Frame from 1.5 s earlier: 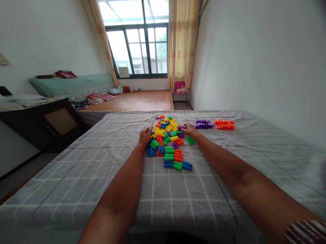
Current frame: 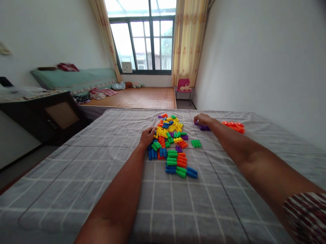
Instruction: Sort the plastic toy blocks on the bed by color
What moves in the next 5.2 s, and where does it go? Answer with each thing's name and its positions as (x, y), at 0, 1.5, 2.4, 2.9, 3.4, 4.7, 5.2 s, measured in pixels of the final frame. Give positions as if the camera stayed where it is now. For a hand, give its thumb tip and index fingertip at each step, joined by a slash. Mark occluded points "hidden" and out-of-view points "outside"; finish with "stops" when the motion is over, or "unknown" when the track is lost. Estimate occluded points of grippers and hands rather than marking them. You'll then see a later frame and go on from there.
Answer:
purple toy block: (184, 137) (184, 137) (187, 138) (196, 126) (198, 125) hidden hidden
left hand: (155, 129)/(157, 129) (156, 129)/(157, 129) (156, 129)/(157, 129) (156, 129)/(157, 129) (156, 129)/(158, 129) (148, 128)/(150, 129) (150, 127)/(153, 132)
right hand: (197, 123)/(195, 122) (192, 124)/(193, 122) (189, 140)/(185, 135) (193, 130)/(191, 128) (183, 153)/(176, 151) (170, 134)/(169, 132) (170, 116)/(170, 114)

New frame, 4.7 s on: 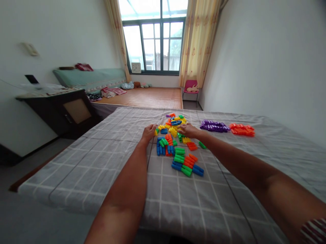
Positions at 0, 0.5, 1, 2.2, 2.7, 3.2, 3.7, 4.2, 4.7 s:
purple toy block: (169, 116) (169, 116) (169, 116) (169, 116) (168, 120) (205, 123) (206, 123) hidden hidden
pile of multicolored toy blocks: (172, 134) (172, 134) hidden (178, 146) stops
left hand: (157, 125)/(159, 127) (159, 125)/(161, 129) (159, 125)/(161, 129) (151, 120)/(158, 125) (155, 122)/(160, 127) (167, 124)/(168, 128) (166, 125)/(168, 129) (180, 130)/(179, 133) (159, 132)/(161, 132)
right hand: (177, 132)/(177, 130) (178, 115)/(178, 113) unknown

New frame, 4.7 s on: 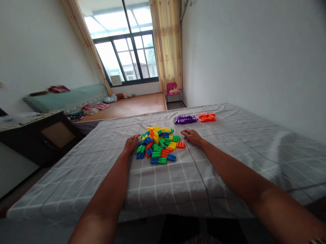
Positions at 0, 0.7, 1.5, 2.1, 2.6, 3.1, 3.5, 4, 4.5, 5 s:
orange toy block: hidden (152, 135) (151, 135) (160, 133) (197, 133) (219, 119) (220, 117) (216, 120) stops
orange toy block: hidden hidden hidden hidden hidden (156, 128) (156, 128) (156, 128) (156, 128) (165, 123)
left hand: (138, 136)/(141, 136) (140, 137)/(143, 137) (152, 135)/(151, 133) (165, 135)/(164, 133) (134, 133)/(135, 133) (136, 135)/(138, 134) (136, 135)/(138, 135) stops
right hand: (182, 133)/(180, 134) (180, 145)/(181, 143) (180, 141)/(179, 141) (171, 137)/(167, 129) (195, 130)/(195, 129) (217, 121)/(217, 118) (218, 119)/(219, 116) (190, 121)/(188, 120) (159, 127)/(156, 125) (167, 125)/(165, 121)

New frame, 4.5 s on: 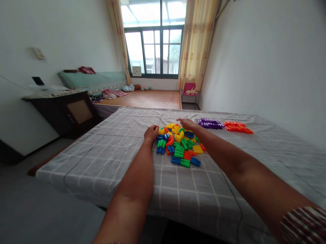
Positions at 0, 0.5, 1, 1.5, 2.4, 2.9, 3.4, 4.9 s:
orange toy block: (177, 125) (189, 122) (214, 138) (245, 125) hidden hidden hidden hidden
orange toy block: hidden (171, 138) (171, 138) (171, 138) (171, 138) (171, 137) (186, 126) (236, 122)
right hand: (180, 124)/(176, 121) (192, 124)/(189, 119) (220, 135)/(216, 133) (242, 130)/(239, 124) (234, 120)/(228, 116) (174, 142)/(168, 138) (189, 129)/(186, 123) (236, 122)/(232, 118)

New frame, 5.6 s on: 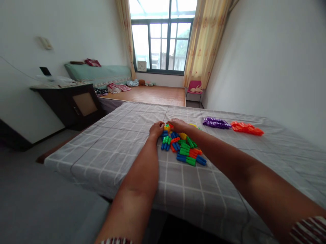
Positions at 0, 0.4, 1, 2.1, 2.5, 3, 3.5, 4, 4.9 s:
orange toy block: (171, 127) (185, 126) (245, 121) hidden hidden hidden hidden hidden hidden
orange toy block: (175, 140) (175, 140) (175, 140) (175, 140) (184, 127) (258, 125) (257, 122) (256, 124) hidden
right hand: (170, 131)/(165, 124) (185, 129)/(182, 124) (247, 122)/(246, 120) (193, 135)/(188, 132) (185, 128)/(185, 127) (253, 127)/(258, 124) (256, 127)/(256, 120) (257, 127)/(254, 120) (190, 147)/(188, 145)

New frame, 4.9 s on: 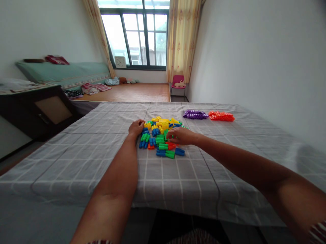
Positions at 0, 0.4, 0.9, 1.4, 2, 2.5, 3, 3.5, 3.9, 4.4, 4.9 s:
orange toy block: (172, 144) (172, 143) (174, 136) (220, 108) hidden hidden hidden hidden hidden hidden hidden
orange toy block: (189, 137) (189, 137) (189, 137) (189, 137) (189, 137) (195, 135) (225, 110) (216, 111) hidden hidden hidden
small orange toy block: hidden (173, 147) (174, 142) (177, 140) (177, 140) (177, 140) (177, 140) (177, 140) (177, 140) (181, 140) (233, 109)
right hand: (170, 142)/(168, 140) (170, 144)/(171, 141) (175, 143)/(171, 133) (219, 112)/(217, 106) (204, 120)/(200, 117) (198, 137)/(194, 134) (225, 112)/(225, 110) (217, 111)/(213, 109) (178, 144)/(175, 141) (186, 143)/(182, 139) (231, 111)/(231, 107)

